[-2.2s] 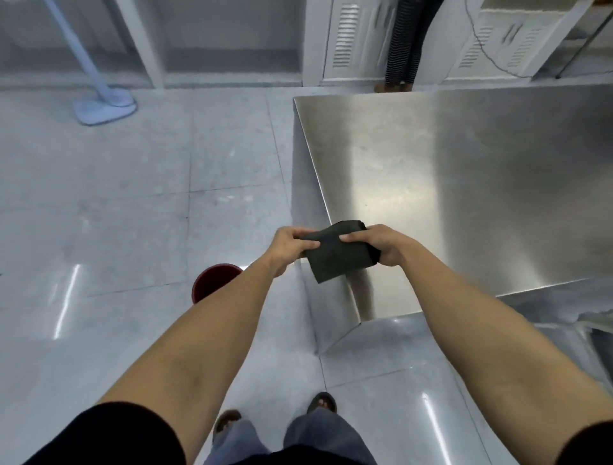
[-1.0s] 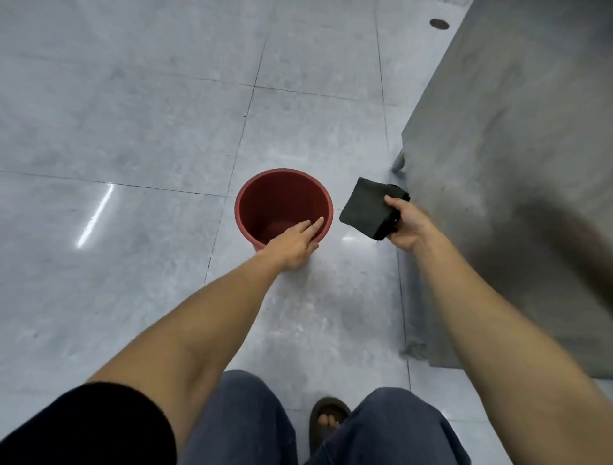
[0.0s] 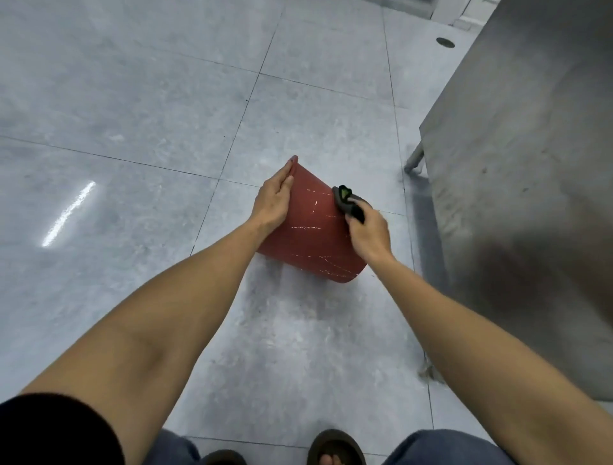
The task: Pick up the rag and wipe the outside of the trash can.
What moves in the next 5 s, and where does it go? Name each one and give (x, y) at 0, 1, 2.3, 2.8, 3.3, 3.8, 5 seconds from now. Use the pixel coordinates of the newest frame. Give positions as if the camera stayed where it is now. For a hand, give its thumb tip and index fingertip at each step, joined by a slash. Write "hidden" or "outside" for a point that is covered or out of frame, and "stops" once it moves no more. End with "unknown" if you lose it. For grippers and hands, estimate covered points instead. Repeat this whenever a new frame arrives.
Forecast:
dark green rag: (347, 201) (316, 221) (338, 207) (331, 228) (304, 198) (342, 228) (340, 214)
left hand: (291, 179)/(294, 161) (279, 179)/(286, 167) (277, 186)/(284, 172) (278, 183)/(284, 171) (277, 184)/(284, 171) (279, 184)/(284, 173) (269, 201)/(273, 185)
right hand: (347, 213)/(347, 199) (305, 237)/(307, 210) (343, 193)/(339, 192) (326, 242)/(328, 216) (308, 191)/(309, 174) (343, 231)/(346, 208) (347, 200)/(338, 203)

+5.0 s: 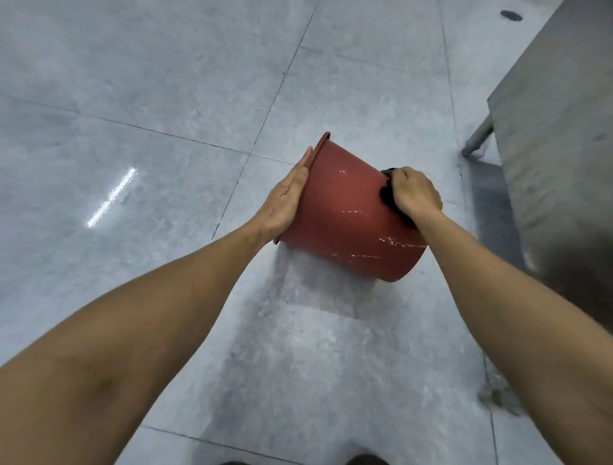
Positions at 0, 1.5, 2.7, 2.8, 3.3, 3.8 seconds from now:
dark green rag: (390, 192) (365, 216) (403, 213) (400, 202) (346, 188) (401, 215)
red plastic trash can: (349, 211) (349, 197) (349, 209) (347, 208) (346, 209) (346, 219)
left hand: (306, 166)/(312, 148) (315, 148)/(322, 135) (315, 150)/(323, 138) (314, 150)/(322, 138) (313, 149)/(321, 139) (322, 144)/(325, 137)
right hand: (401, 173)/(387, 179) (356, 235)/(358, 202) (406, 214)/(410, 188) (410, 189)/(406, 177) (339, 199)/(339, 165) (408, 204)/(405, 186)

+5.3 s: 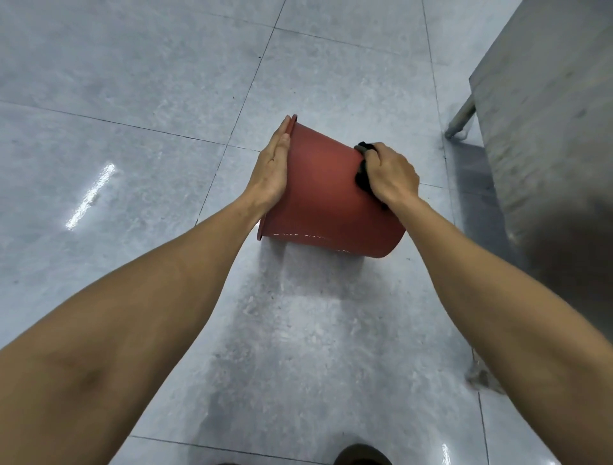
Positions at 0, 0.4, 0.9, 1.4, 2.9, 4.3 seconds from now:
dark green rag: (365, 173) (314, 178) (384, 190) (315, 165) (308, 175) (381, 189)
red plastic trash can: (329, 192) (343, 188) (329, 192) (331, 190) (332, 184) (326, 187)
right hand: (372, 148)/(365, 152) (304, 201)/(300, 165) (389, 184)/(391, 162) (305, 172)/(304, 138) (296, 192)/(297, 157) (386, 187)/(388, 164)

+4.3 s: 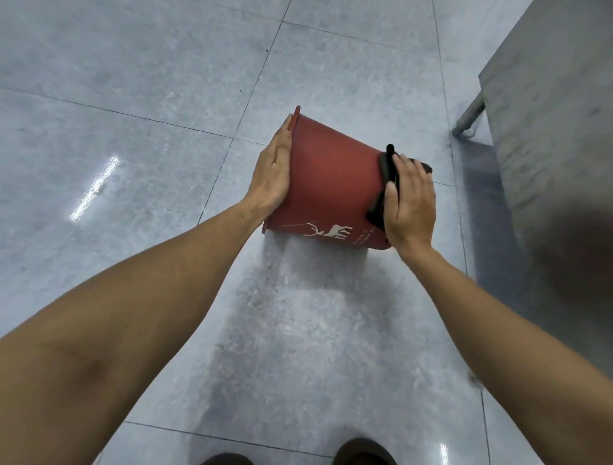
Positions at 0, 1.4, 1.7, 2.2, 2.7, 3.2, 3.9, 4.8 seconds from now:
dark green rag: (388, 184) (383, 174) (356, 160) (356, 217) (381, 173) (322, 168) (382, 192) (379, 208)
red plastic trash can: (333, 180) (342, 195) (333, 189) (339, 177) (336, 184) (340, 178) stops
left hand: (286, 131)/(295, 114) (296, 152)/(295, 128) (290, 136)/(292, 113) (294, 125)/(302, 108) (294, 129)/(300, 113) (293, 126)/(300, 110) (294, 126)/(300, 110) (296, 132)/(300, 114)
right hand: (393, 182)/(396, 159) (394, 156)/(385, 164) (366, 138)/(359, 146) (344, 239)/(346, 207) (392, 153)/(380, 151) (314, 185)/(309, 147) (385, 199)/(382, 163) (375, 223)/(378, 188)

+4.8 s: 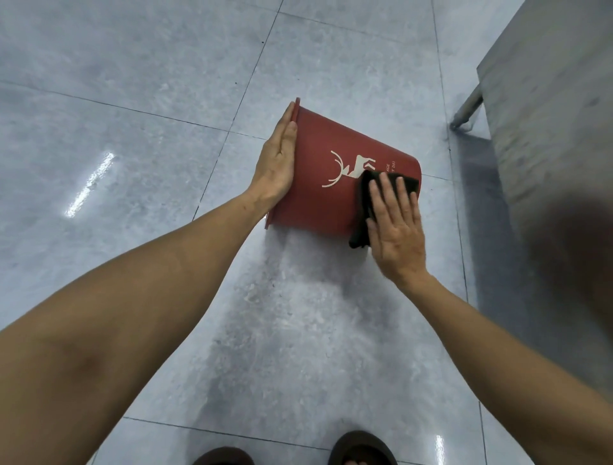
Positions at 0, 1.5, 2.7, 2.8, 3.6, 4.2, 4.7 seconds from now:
dark green rag: (376, 201) (378, 166) (391, 169) (377, 156) (383, 201) (350, 146) (313, 184)
red plastic trash can: (337, 173) (339, 183) (337, 170) (335, 169) (342, 171) (319, 163) (323, 154)
left hand: (292, 124)/(296, 105) (299, 139)/(297, 115) (294, 120)/(299, 102) (294, 120)/(298, 102) (294, 119)/(298, 105) (267, 123)/(265, 100) (265, 109)/(267, 92)
right hand: (372, 216)/(375, 181) (392, 143)/(383, 150) (398, 166)/(401, 144) (391, 137)/(384, 133) (378, 214)/(386, 180) (359, 117)/(347, 127) (309, 204)/(308, 173)

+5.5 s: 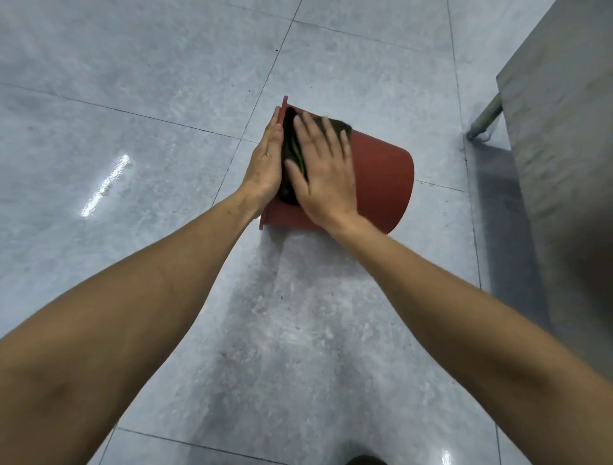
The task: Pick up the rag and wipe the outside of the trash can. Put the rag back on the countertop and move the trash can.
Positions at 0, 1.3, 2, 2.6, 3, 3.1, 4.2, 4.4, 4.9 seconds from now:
dark green rag: (304, 153) (366, 182) (368, 171) (435, 197) (450, 193) (450, 191) outside outside hidden
red plastic trash can: (341, 175) (328, 181) (331, 182) (334, 178) (299, 159) (302, 164) (317, 173) stops
left hand: (279, 125)/(285, 107) (279, 136)/(282, 117) (280, 146)/(278, 122) (313, 156)/(285, 107) (339, 177)/(384, 127) (341, 192)/(388, 155) outside outside unknown
right hand: (290, 160)/(300, 122) (357, 187)/(371, 155) (375, 149)/(364, 137) (452, 191)/(457, 171) (463, 190)/(461, 182) (466, 184)/(460, 180) outside outside unknown

